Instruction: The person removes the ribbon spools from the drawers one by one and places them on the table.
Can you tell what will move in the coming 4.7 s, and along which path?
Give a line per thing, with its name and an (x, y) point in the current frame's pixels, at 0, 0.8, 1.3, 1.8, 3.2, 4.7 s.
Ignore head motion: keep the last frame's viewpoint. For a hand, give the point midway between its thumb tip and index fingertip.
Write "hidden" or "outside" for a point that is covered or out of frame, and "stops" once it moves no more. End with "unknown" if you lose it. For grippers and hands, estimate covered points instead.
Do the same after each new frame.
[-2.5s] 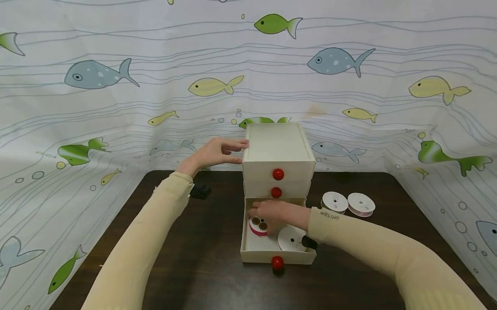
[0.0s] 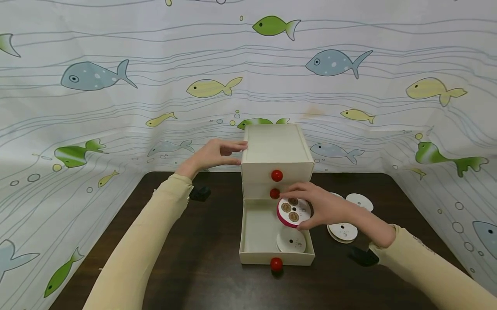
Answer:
pink ribbon spool with brown circles: (294, 211) (331, 200) (345, 199) (361, 205) (376, 224) (376, 232)
right hand: (285, 215) (323, 201) (336, 200) (354, 207) (369, 226) (368, 235)

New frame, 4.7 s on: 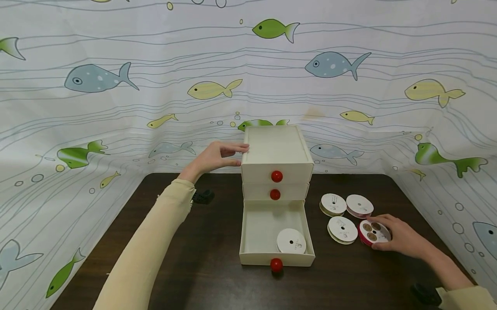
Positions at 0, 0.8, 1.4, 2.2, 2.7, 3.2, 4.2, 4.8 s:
right hand: (368, 236) (368, 237) (368, 237) (368, 223) (337, 218) (308, 220) (285, 240) (287, 244)

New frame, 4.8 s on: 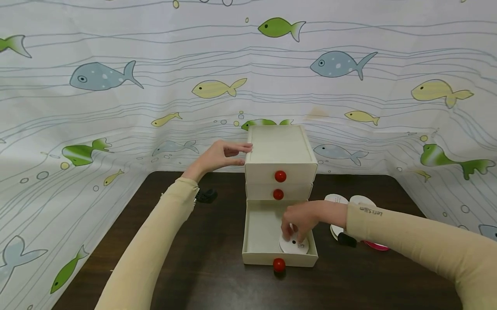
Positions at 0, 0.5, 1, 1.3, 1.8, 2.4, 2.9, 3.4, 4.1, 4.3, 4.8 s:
white ribbon spool: (294, 242) (283, 237) (271, 234) (266, 232) (266, 232) (266, 231) (265, 230) (270, 223) (314, 218) (326, 220) (345, 226)
right hand: (290, 244) (281, 241) (271, 238) (264, 236) (259, 240) (260, 241) (256, 236) (261, 228) (306, 221) (319, 222) (337, 227)

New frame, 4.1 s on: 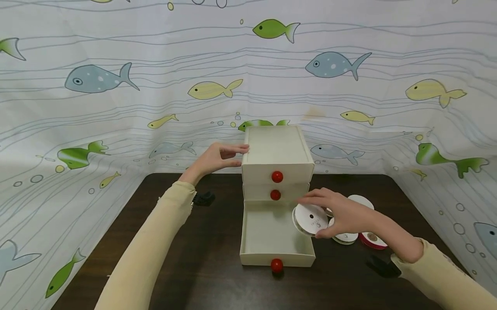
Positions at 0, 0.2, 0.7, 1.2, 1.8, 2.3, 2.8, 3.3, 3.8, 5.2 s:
white ribbon spool: (311, 218) (323, 220) (342, 226) (352, 238) (354, 254) (355, 262) stops
right hand: (302, 221) (315, 222) (334, 227) (344, 239) (346, 256) (346, 264) (348, 265) (349, 265) (353, 263) (300, 271)

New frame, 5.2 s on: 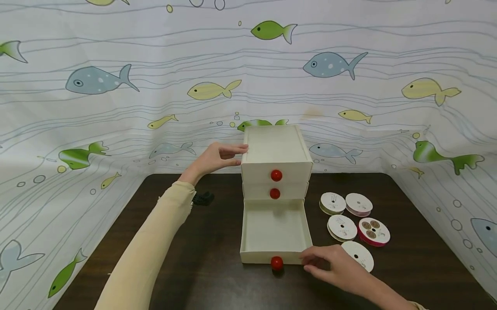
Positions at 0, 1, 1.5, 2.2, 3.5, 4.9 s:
cream drawer with red knob: (276, 236) (276, 236) (277, 232) (276, 223) (274, 211) (274, 206)
right hand: (299, 268) (280, 271) (279, 261) (275, 244) (273, 218) (273, 212)

